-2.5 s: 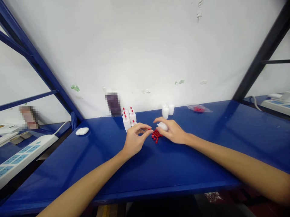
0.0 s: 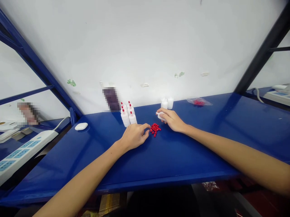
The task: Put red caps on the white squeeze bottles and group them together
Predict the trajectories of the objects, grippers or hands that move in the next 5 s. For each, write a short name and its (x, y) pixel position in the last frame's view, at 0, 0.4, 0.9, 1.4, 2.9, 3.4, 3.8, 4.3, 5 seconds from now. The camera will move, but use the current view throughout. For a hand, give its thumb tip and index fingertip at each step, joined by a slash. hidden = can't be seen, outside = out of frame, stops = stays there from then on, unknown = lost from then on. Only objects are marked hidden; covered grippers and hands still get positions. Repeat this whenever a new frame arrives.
white squeeze bottle: (161, 116) (161, 118) (160, 121) (158, 126) hidden hidden hidden hidden hidden
white nozzle lid: hidden hidden hidden hidden (161, 116) (162, 116) (163, 119) (158, 127) (147, 136)
left hand: (148, 131)/(151, 129) (150, 133)/(153, 132) (148, 127)/(151, 126) (152, 129)/(153, 128) (146, 130)/(149, 128) (150, 133)/(154, 132) (149, 129)/(151, 128) (155, 129)/(154, 127) (147, 133)/(143, 136)
right hand: (160, 114)/(157, 115) (161, 116)/(158, 120) (159, 120)/(156, 123) (154, 126)/(155, 128) (162, 116)/(158, 117) (162, 114)/(160, 118) (162, 120)/(160, 121) (156, 129)/(154, 130) (155, 123)/(155, 124)

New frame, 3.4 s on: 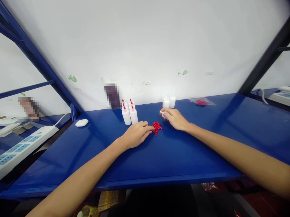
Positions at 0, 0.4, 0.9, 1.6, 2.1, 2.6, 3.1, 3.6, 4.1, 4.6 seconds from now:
white nozzle lid: (164, 114) (164, 118) (159, 125) (148, 135) (129, 129) (128, 128) (128, 128) (128, 128) (128, 128) hidden
white nozzle lid: hidden hidden hidden hidden hidden (163, 120) (163, 121) (158, 126) (151, 126) (143, 126)
small red cap: hidden hidden hidden hidden hidden hidden (152, 129) (154, 125) (145, 123) (136, 122)
left hand: (151, 131)/(154, 130) (150, 127)/(152, 126) (156, 128)/(155, 126) (148, 132)/(143, 134) (132, 124)/(123, 126) (152, 132)/(156, 129) (154, 131)/(153, 130) (154, 127)/(154, 125) (156, 131)/(156, 131) (140, 124)/(138, 127)
right hand: (163, 113)/(161, 116) (164, 118)/(161, 119) (157, 128)/(155, 128) (156, 121)/(156, 123) (159, 131)/(155, 128) (165, 117)/(159, 118) (162, 119)/(162, 124) (159, 124)/(160, 130) (152, 129)/(159, 134) (155, 122)/(154, 122)

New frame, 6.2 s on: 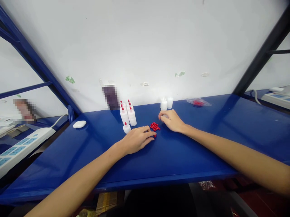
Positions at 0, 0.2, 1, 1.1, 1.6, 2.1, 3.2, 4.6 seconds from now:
left hand: (153, 139)/(157, 136) (155, 140)/(157, 137) (152, 129)/(152, 128) (152, 129)/(152, 129) (153, 133)/(156, 133) (152, 137)/(156, 137) (146, 134)/(148, 130) (156, 134)/(158, 132)
right hand: (162, 118)/(160, 121) (161, 121)/(159, 123) (157, 128)/(157, 130) (156, 130)/(157, 132) (151, 133)/(158, 136) (154, 140)/(152, 137) (154, 130)/(151, 130) (156, 133)/(151, 128)

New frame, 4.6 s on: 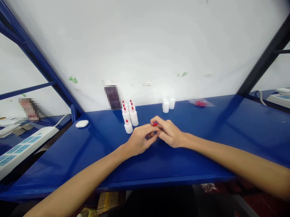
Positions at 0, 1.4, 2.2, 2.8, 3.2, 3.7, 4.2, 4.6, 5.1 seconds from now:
white squeeze bottle: (166, 106) (166, 106) (166, 105) (164, 113) (165, 118) (161, 119) (159, 125) (159, 127) (160, 128)
small red cap: hidden hidden hidden hidden hidden hidden (154, 124) (145, 121) (135, 118)
left hand: (158, 134)/(160, 133) (145, 133)/(142, 137) (154, 134)/(157, 131) (151, 131)/(155, 128) (152, 130)/(154, 128) (150, 128)/(154, 123) (153, 126)/(153, 124) (154, 130)/(156, 130) (153, 131)/(157, 130)
right hand: (158, 133)/(153, 128) (172, 94)/(171, 91) (165, 98)/(164, 97) (162, 106)/(160, 110) (161, 111)/(159, 114) (156, 120)/(155, 121) (155, 127)/(154, 126) (150, 129)/(159, 132) (151, 132)/(151, 127)

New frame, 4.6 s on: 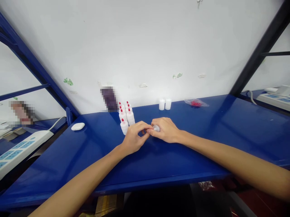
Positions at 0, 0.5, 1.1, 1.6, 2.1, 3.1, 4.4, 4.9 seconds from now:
white squeeze bottle: (156, 128) (156, 129) (121, 122) stops
white nozzle lid: hidden hidden hidden (160, 113) (160, 115) (155, 128) (150, 131) (131, 127)
small red cap: (142, 123) (132, 120) (121, 116) stops
left hand: (150, 131)/(153, 131) (150, 133)/(154, 131) (125, 117)/(121, 118) (126, 119)/(125, 118) (150, 134)/(154, 131) (151, 132)/(153, 130) (147, 131)/(145, 131) (150, 139)/(149, 137)
right hand: (147, 131)/(155, 133) (148, 133)/(148, 128) (155, 117)/(157, 121) (160, 115)/(156, 116) (158, 117)/(155, 114) (149, 129)/(156, 132) (150, 127)/(149, 119) (159, 132)/(157, 129)

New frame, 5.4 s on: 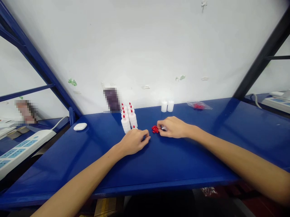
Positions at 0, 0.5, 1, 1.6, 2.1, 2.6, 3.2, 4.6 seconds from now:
left hand: (149, 138)/(148, 140) (149, 132)/(149, 130) (152, 133)/(155, 131) (156, 139)/(159, 135) (152, 136)/(155, 134) (133, 125)/(133, 122) (151, 139)/(151, 142) (154, 137)/(160, 133)
right hand: (160, 132)/(161, 132) (150, 131)/(151, 132) (151, 144)/(155, 131) (154, 138)/(158, 139) (153, 137)/(153, 137) (158, 122)/(158, 124) (162, 131)/(159, 127) (151, 138)/(150, 130)

